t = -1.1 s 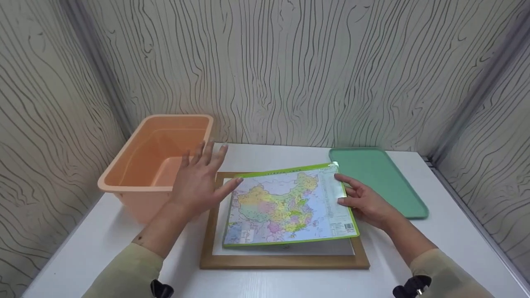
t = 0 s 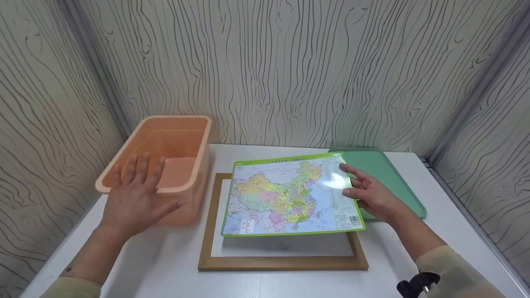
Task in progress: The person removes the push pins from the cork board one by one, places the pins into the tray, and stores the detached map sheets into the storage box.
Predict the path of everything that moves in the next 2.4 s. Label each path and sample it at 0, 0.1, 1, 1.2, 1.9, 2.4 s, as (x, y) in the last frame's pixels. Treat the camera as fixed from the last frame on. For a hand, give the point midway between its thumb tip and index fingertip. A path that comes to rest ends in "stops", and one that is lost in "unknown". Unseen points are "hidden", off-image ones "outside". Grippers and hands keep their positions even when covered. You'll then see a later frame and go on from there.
left hand: (179, 188) (175, 191) (168, 209) (170, 215) (184, 241) (203, 250)

